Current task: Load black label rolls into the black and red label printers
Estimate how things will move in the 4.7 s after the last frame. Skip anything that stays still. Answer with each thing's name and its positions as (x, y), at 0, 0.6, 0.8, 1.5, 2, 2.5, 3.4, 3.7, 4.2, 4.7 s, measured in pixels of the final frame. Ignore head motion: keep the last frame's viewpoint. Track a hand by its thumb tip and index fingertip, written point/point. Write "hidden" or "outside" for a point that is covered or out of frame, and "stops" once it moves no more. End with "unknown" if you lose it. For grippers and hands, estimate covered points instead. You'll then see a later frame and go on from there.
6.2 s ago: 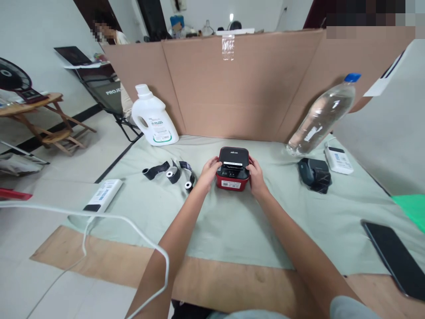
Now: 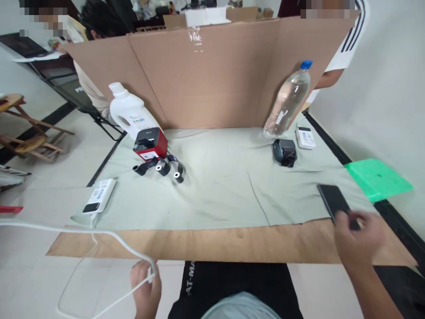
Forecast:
black label printer: (284, 152) (264, 156) (230, 167) (220, 179) stops
left hand: (156, 263)/(157, 260) (169, 244)/(172, 229) (169, 244)/(172, 229) (203, 187)/(207, 176) (204, 187)/(211, 172) (203, 185)/(211, 172) (203, 185)/(211, 172) (203, 184)/(210, 170) (206, 175)/(208, 170) (211, 175)/(209, 177)
right hand: (329, 199)/(337, 191) (256, 160)/(272, 145) (225, 175)/(234, 157) (234, 173)/(230, 165) (232, 174)/(225, 169) stops

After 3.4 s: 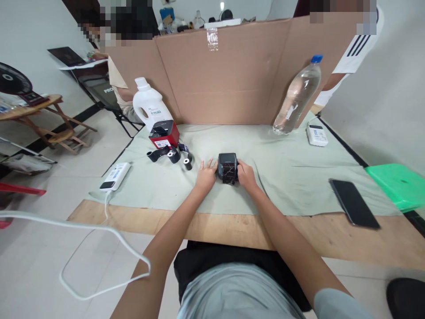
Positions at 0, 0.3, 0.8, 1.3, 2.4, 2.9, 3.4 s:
left hand: (210, 173)/(219, 162) (211, 172)/(218, 160) (214, 163)/(216, 160) (219, 163)/(217, 166) (218, 165)/(217, 166) (219, 164)/(217, 166) (220, 160)/(223, 152)

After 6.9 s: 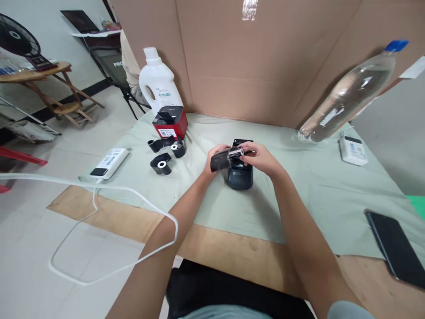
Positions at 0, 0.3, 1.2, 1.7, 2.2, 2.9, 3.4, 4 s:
black label printer: (240, 173) (240, 171) (240, 171) (241, 170) (243, 173) (242, 177) (242, 178) (321, 158)
black label roll: (234, 154) (241, 162) (240, 166) (242, 167) (242, 167) hidden hidden hidden
left hand: (226, 147)/(229, 153) (236, 154)/(236, 154) (228, 171)/(232, 168) (228, 185)/(241, 170) (232, 186)/(242, 185) (232, 190)/(243, 187) (233, 191)/(244, 188) (239, 194)/(245, 193)
right hand: (241, 159)/(236, 151) (249, 161)/(240, 154) (247, 161)/(243, 159) (252, 153)/(253, 153) (252, 146)/(247, 145) (242, 164)/(242, 155) (228, 171)/(239, 154) (312, 153)/(326, 143)

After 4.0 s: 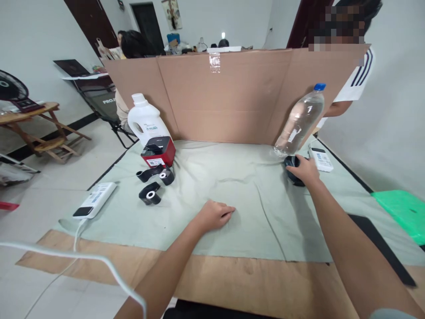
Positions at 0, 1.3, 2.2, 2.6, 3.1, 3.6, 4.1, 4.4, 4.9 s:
red and black label printer: (159, 152) (188, 141) (219, 170) stops
left hand: (228, 213)/(235, 212) (177, 143)/(176, 140) (210, 177)/(204, 167) (216, 181)/(208, 169) (206, 179)/(209, 175) (204, 178)/(209, 175) (204, 177)/(207, 167) (204, 178)/(205, 164) (204, 178)/(204, 164)
right hand: (287, 166)/(297, 155) (186, 153)/(198, 131) (217, 185)/(234, 164) stops

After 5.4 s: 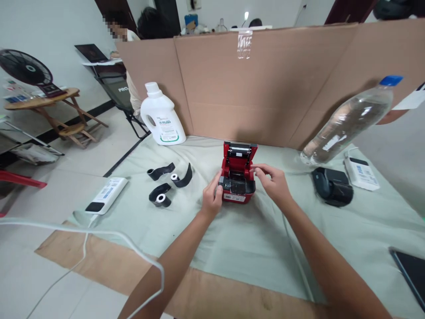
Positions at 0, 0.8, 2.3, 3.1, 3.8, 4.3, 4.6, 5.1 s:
red and black label printer: (238, 177) (240, 176) (242, 168) (237, 177) (237, 177) (237, 177) (237, 175) (239, 179)
black label roll: (178, 179) (178, 179) (178, 174) (237, 171) (232, 172) (232, 175) (236, 181) (236, 181)
black label roll: (237, 180) (233, 169) (184, 154) stops
left hand: (220, 185)/(222, 170) (221, 185)/(225, 173) (225, 186)/(226, 174) (227, 169)/(230, 164) (226, 169)/(231, 168) (226, 170)/(232, 168) (219, 177)/(217, 177) (235, 192)/(219, 193)
right hand: (255, 170)/(247, 169) (237, 167)/(238, 167) (176, 178)/(173, 174) (243, 168)/(234, 167) (239, 168)/(232, 165) (239, 172)/(231, 169) (253, 157)/(249, 160) (256, 149)/(253, 153)

